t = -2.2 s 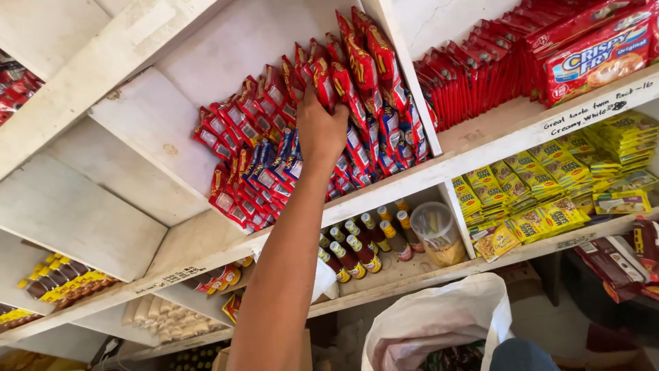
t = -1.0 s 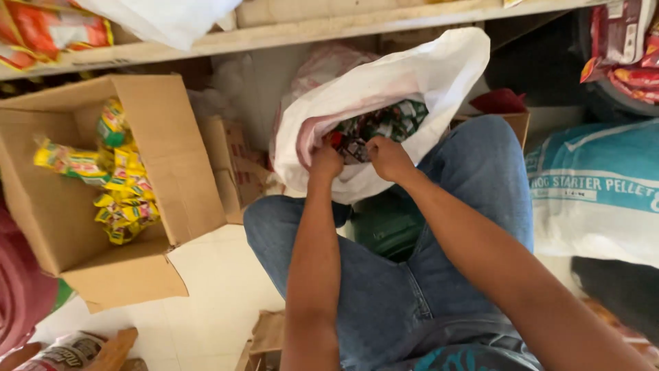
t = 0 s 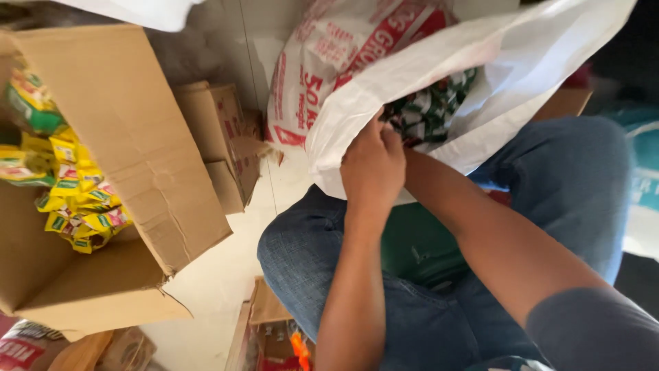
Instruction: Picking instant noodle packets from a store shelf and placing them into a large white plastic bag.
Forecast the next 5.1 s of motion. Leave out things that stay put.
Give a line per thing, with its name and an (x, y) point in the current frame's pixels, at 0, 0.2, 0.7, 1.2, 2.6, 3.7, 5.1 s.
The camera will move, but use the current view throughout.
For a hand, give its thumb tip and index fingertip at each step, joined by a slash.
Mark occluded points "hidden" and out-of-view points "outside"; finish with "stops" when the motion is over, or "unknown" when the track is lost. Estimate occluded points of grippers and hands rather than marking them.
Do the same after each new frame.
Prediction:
red Ho-Mi noodle packet: hidden hidden (419, 137) (403, 219) (429, 228) (443, 195) (436, 264)
large white plastic bag: (438, 103) (471, 151) (555, 340) stops
left hand: (389, 128)/(382, 107) (385, 132)/(376, 117) (404, 137)/(404, 122) (360, 214)/(379, 192) (358, 213)/(379, 187) (388, 213)/(385, 185) (361, 256)/(374, 243)
right hand: (359, 148)/(353, 141) (376, 147)/(371, 139) (420, 167)/(423, 163) (459, 196)/(453, 169) (505, 174)/(475, 192) (502, 192)/(482, 179) (531, 215)/(504, 223)

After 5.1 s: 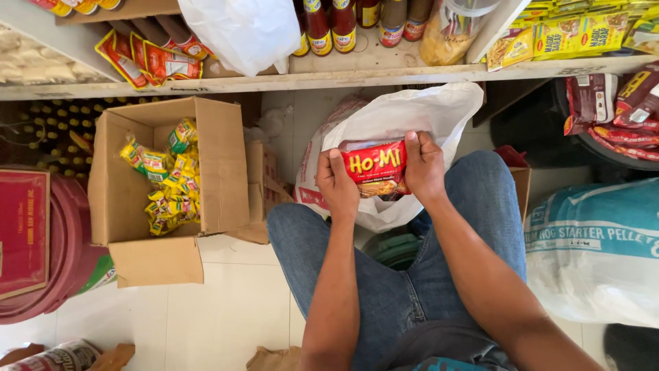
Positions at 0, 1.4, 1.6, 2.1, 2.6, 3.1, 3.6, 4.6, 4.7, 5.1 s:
red Ho-Mi noodle packet: (374, 169) (376, 168) (375, 167) (380, 168) (380, 168) (379, 161) (366, 155) (382, 175) (374, 163) (364, 138)
left hand: (332, 152)/(343, 159) (334, 155)/(346, 162) (333, 154)/(345, 161) (343, 152)/(356, 156) (339, 155)/(355, 148) (336, 152)/(353, 146) (321, 153)/(341, 147) (357, 150)/(363, 162) (341, 150)/(351, 158) (331, 150)/(339, 149)
right hand: (409, 134)/(408, 150) (410, 128)/(404, 148) (411, 127)/(407, 147) (414, 130)/(411, 149) (414, 128)/(413, 149) (415, 125)/(406, 142) (400, 135)/(400, 153) (409, 134)/(409, 148) (414, 132)/(407, 141) (402, 137)/(395, 141)

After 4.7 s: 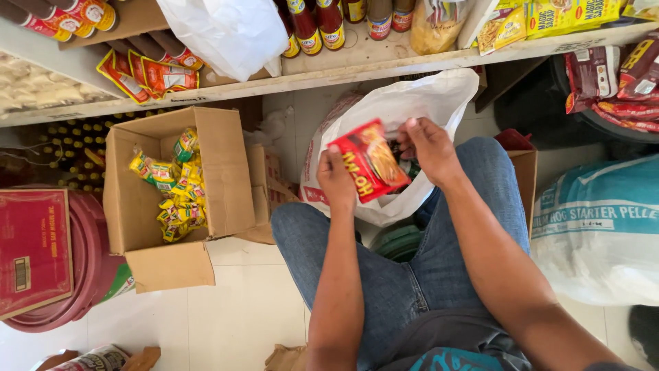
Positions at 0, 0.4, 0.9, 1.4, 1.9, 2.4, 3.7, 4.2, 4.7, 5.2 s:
red Ho-Mi noodle packet: (369, 160) (356, 135) (363, 152) (369, 167) (366, 168) (384, 163) (372, 159) stops
left hand: (335, 148)/(346, 155) (325, 150)/(333, 148) (309, 150)/(329, 146) (325, 147)/(336, 162) (322, 148)/(332, 163) (367, 160)/(362, 145) (337, 147)/(348, 156) (331, 148)/(343, 156) (330, 148)/(340, 155) (340, 148)/(352, 149)
right hand: (405, 126)/(400, 135) (394, 132)/(389, 136) (399, 146)/(401, 147) (393, 133)/(395, 147) (391, 132)/(395, 147) (385, 154)/(394, 161) (399, 127)/(397, 141) (397, 125)/(397, 141) (398, 125)/(399, 142) (399, 128)/(402, 146)

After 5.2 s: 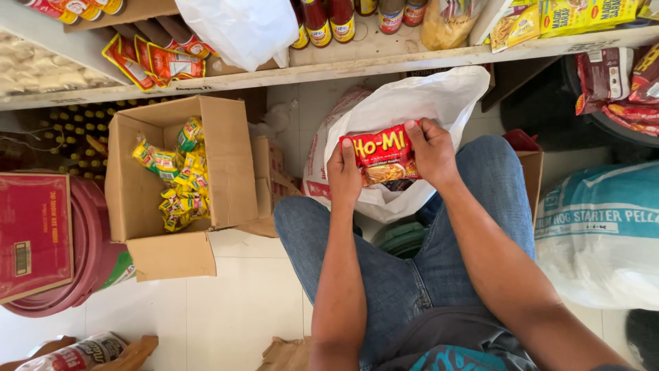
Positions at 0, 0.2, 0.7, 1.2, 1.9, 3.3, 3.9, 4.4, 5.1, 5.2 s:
red Ho-Mi noodle packet: (380, 156) (381, 154) (381, 155) (383, 157) (383, 157) (386, 130) (387, 145) (385, 144) (369, 142) (363, 137)
left hand: (346, 140)/(358, 142) (347, 141)/(358, 140) (352, 142)/(364, 146) (350, 141)/(363, 148) (347, 141)/(362, 148) (375, 142)/(382, 138) (356, 139)/(373, 138) (348, 140)/(366, 143) (359, 141)/(368, 147) (374, 144)/(377, 144)
right hand: (409, 122)/(410, 141) (409, 121)/(409, 138) (411, 121)/(409, 139) (409, 119)/(410, 139) (408, 119)/(410, 140) (386, 145)/(391, 145) (413, 121)/(413, 126) (415, 121)/(418, 137) (392, 136)/(392, 125) (383, 143)/(378, 129)

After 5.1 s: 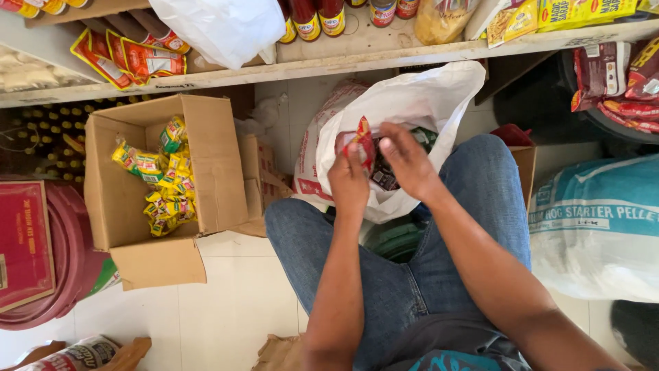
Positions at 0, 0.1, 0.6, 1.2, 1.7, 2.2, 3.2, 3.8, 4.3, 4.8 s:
red Ho-Mi noodle packet: (361, 145) (356, 141) (371, 164) (372, 158) (375, 145) outside hidden hidden hidden hidden
large white plastic bag: (396, 141) (396, 141) (396, 141) (396, 141) (396, 141) (396, 141) (396, 141) (396, 141) (396, 141) (377, 152)
left hand: (351, 146)/(361, 151) (366, 148)/(370, 148) (326, 147)/(329, 144) (334, 156)/(339, 159) (325, 153)/(329, 148) outside unknown
right hand: (385, 140)/(385, 128) (375, 147)/(371, 132) (393, 135)/(377, 141) (396, 136)/(381, 144) (411, 117)/(394, 129) outside unknown

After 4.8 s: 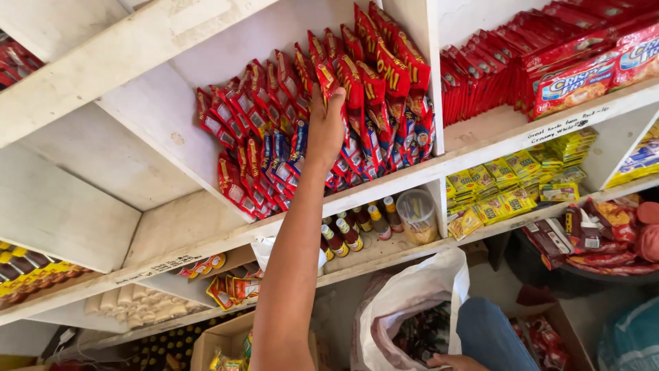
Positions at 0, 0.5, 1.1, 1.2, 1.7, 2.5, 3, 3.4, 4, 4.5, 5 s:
large white plastic bag: (414, 319) (410, 308) (422, 316) (420, 319) (421, 314) (414, 289) (408, 276) (416, 286) (412, 317) (414, 328) (414, 328)
left hand: (340, 88)/(317, 78) (278, 125)/(272, 104) (386, 304)/(390, 304) (398, 335)/(399, 337) (394, 339)/(388, 348) (395, 325)/(394, 319) (402, 312)/(397, 305) (399, 320)/(396, 317) (378, 327)/(382, 326) (384, 322)/(409, 328) (404, 337)/(406, 325)
right hand: (437, 349)/(426, 363) (426, 337)/(420, 349) (430, 358)/(436, 363) (429, 357)/(432, 360) (426, 365)/(413, 359) (385, 351)/(381, 351) (403, 361)/(399, 360) (390, 332)/(387, 330) (429, 328)/(426, 322) (432, 331)/(428, 322) (439, 335)/(431, 326)

